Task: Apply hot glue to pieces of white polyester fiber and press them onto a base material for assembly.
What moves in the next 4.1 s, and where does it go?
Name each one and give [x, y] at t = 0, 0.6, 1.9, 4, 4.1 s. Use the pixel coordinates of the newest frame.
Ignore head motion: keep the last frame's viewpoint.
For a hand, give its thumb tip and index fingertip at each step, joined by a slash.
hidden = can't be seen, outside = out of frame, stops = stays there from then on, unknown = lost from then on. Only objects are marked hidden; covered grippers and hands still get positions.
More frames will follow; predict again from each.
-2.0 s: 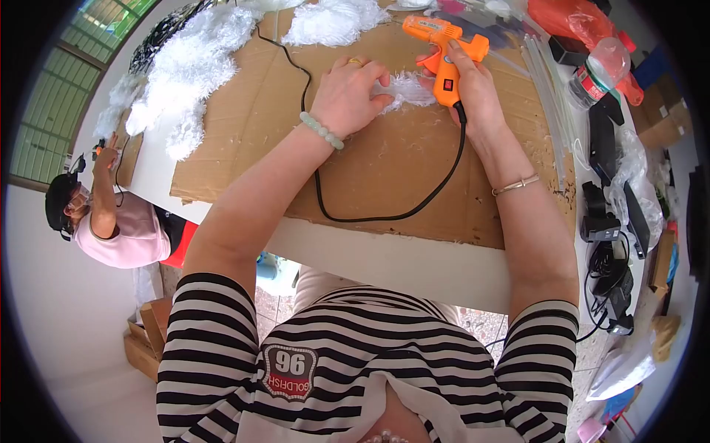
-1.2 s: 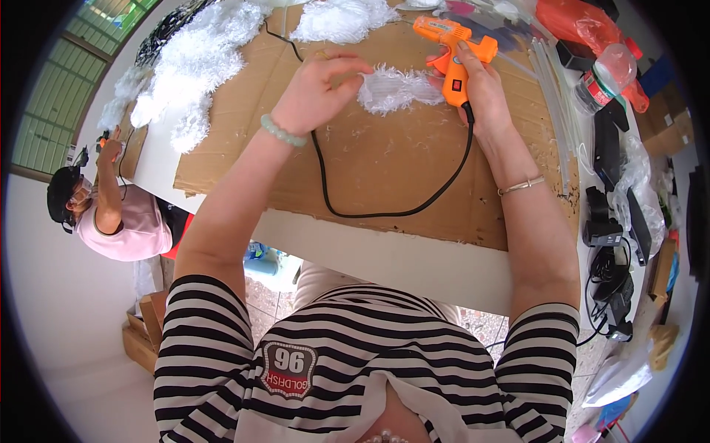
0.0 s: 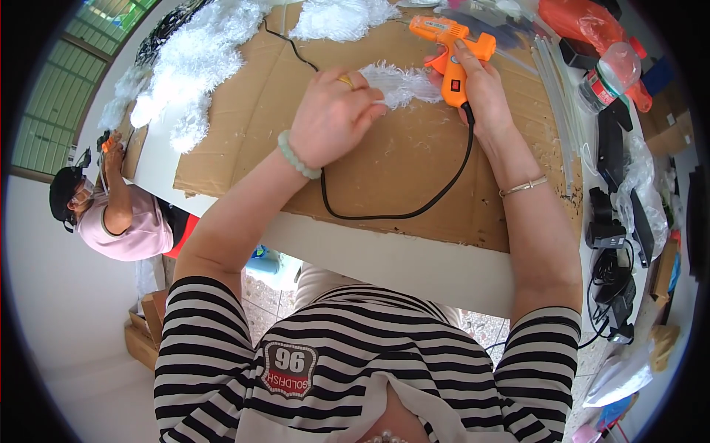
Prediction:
orange hot glue gun: [454, 49] [453, 50] [455, 49] [510, 96] [508, 98]
left hand: [377, 107]/[375, 98] [393, 125]/[395, 111] [358, 86]/[360, 80] [378, 70]/[376, 71] [379, 69]/[377, 70]
right hand: [457, 42]/[442, 47] [456, 43]/[441, 48] [459, 45]/[444, 48] [516, 97]/[499, 100] [514, 99]/[499, 102]

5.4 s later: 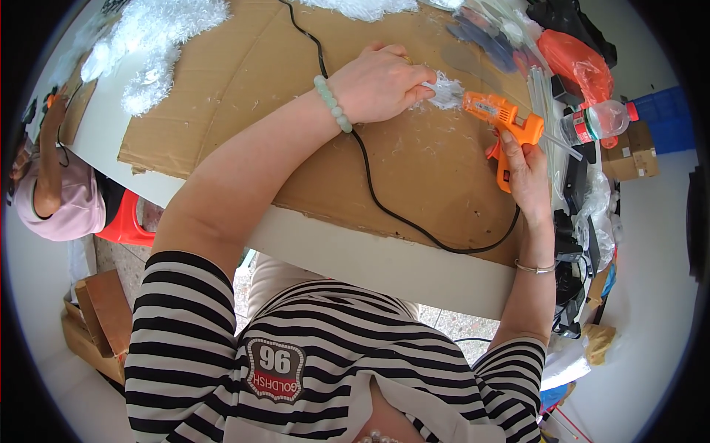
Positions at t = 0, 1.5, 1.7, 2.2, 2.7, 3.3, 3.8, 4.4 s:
orange hot glue gun: [507, 124] [496, 129] [489, 123] [506, 129] [548, 126] [533, 120] stops
white fluffy fiber piece: [432, 91] [432, 90] [432, 90] [435, 90] [450, 95] [476, 109] [469, 99] [476, 103]
left hand: [427, 92]/[427, 80] [426, 88]/[424, 80] [424, 86]/[425, 77] [422, 82]/[425, 73] [412, 99]/[420, 82] [420, 93]/[423, 70] [412, 82]/[409, 79] [422, 73]/[418, 66]
right hand: [505, 134]/[496, 134] [498, 138]/[489, 137] [488, 135]/[482, 135] [506, 137]/[497, 137] [559, 133]/[539, 116] [546, 123]/[530, 111] [539, 120]/[522, 112] [543, 120]/[521, 110]

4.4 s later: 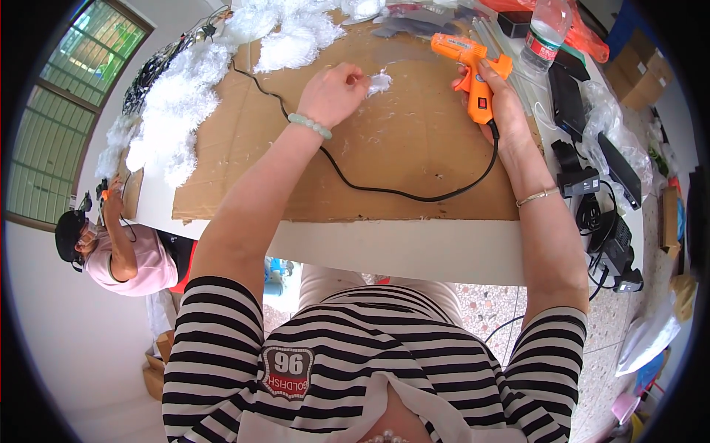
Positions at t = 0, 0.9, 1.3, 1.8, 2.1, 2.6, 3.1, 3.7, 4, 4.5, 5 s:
orange hot glue gun: [475, 66] [476, 66] [501, 63] [498, 63] [495, 64] stops
white fluffy fiber piece: [371, 84] [363, 92] [365, 93] [361, 95] [363, 94] [338, 94] [338, 94] [338, 94] [337, 94] [340, 88] [316, 109]
left hand: [361, 83]/[357, 79] [358, 90]/[368, 65] [358, 97]/[373, 94] [362, 89]/[362, 92] [369, 95]/[359, 85] [337, 74]/[325, 73] [359, 78]/[354, 77] [325, 51]/[328, 48] [323, 87]/[317, 69] [331, 92]/[321, 72] [308, 111]/[311, 98]
right hand: [482, 61]/[461, 64] [482, 60]/[462, 64] [508, 59]/[490, 55] [507, 60]/[489, 55] [504, 60]/[487, 57] [502, 61]/[485, 57] stops

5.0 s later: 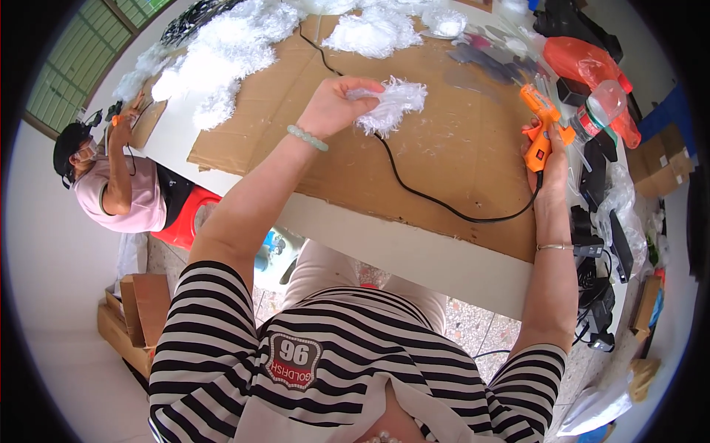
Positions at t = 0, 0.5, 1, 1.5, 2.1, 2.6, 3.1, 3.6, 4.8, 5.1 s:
orange hot glue gun: [546, 122] [549, 124] [549, 127] [544, 126] [542, 123] [541, 124] [542, 124] [539, 123] [515, 112] [497, 115]
white fluffy fiber piece: [389, 105] [264, 81] [212, 104] stops
white fluffy fiber piece: hidden hidden hidden hidden hidden hidden [378, 37] [350, 30] [422, 125] [424, 122]
left hand: [373, 103]/[379, 92] [246, 75]/[250, 67] [201, 96]/[192, 92] [304, 58]/[311, 60] [349, 56]/[343, 50] [367, 47]/[368, 42] [382, 37]/[378, 22] [324, 12]/[328, 1] [409, 101]/[409, 99] [405, 72]/[403, 68]
right hand: [552, 122]/[538, 115] [557, 125]/[544, 116] [559, 128]/[545, 118] [554, 126]/[541, 117] [551, 124]/[537, 114] [551, 123]/[536, 115] [551, 125]/[537, 116] [549, 121]/[534, 114] [527, 114]/[503, 106] [508, 116]/[486, 110]

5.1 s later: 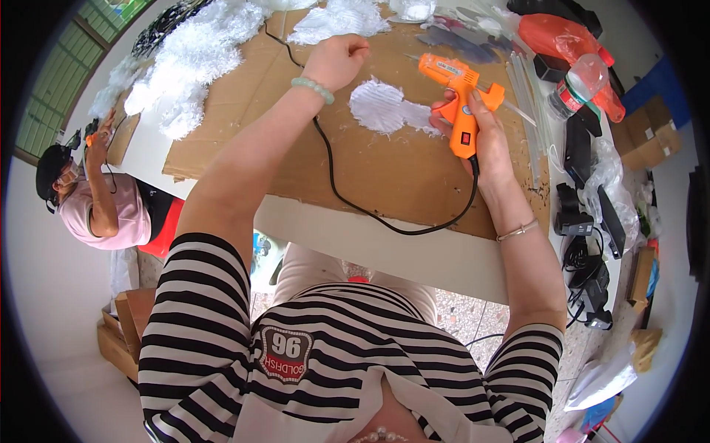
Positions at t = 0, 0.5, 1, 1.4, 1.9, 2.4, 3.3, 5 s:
orange hot glue gun: [464, 92] [466, 97] [503, 93] [502, 94] [517, 93] [512, 93] [511, 96] [505, 94]
white fluffy fiber piece: [394, 110] [396, 112] [396, 120] [400, 123] [415, 135] [408, 133] stops
translucent gray plastic cutouts: hidden hidden hidden hidden hidden hidden [452, 64] [439, 79]
left hand: [366, 59]/[364, 56] [369, 122]/[378, 97] [358, 130]/[359, 131] [388, 137]/[390, 124] [445, 135]/[443, 131] [374, 117]/[374, 104] [429, 69]/[428, 51] [403, 63]/[399, 47]
right hand: [475, 91]/[452, 88] [480, 96]/[456, 93] [512, 91]/[489, 88] [511, 91]/[489, 87] [523, 93]/[502, 87] [521, 92]/[500, 88] [520, 96]/[499, 92] [514, 95]/[494, 93]

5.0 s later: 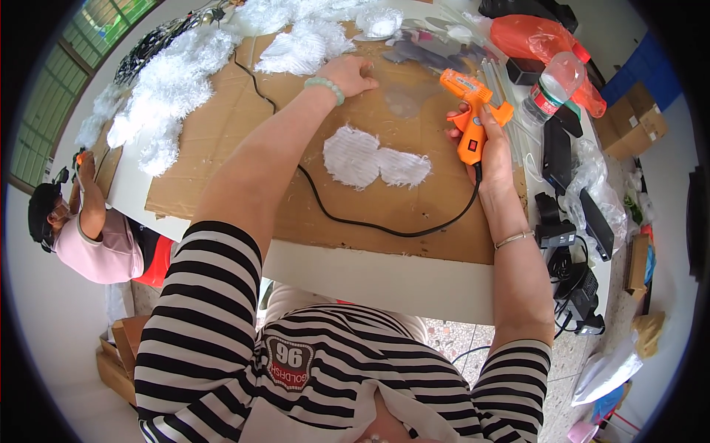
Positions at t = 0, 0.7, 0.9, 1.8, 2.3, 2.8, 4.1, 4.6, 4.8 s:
orange hot glue gun: [476, 106] [476, 107] [478, 107] [479, 106] [481, 103] [450, 108] [435, 117] stops
clear plastic base piece: hidden hidden hidden [353, 118] [361, 121] [365, 123] [348, 120] [364, 153] [365, 157]
left hand: [372, 81]/[367, 65] [363, 34]/[363, 24] [344, 31]/[348, 27] [339, 113]/[351, 106] [348, 123]/[358, 115] [355, 126]/[361, 118] [337, 118]/[332, 118] [352, 153]/[349, 152] [357, 169]/[355, 154]
right hand: [485, 107]/[464, 106] [489, 107]/[467, 106] [493, 105]/[472, 101] [488, 104]/[468, 100] [487, 102]/[465, 94] [461, 105]/[432, 105] [438, 117]/[421, 123] stops

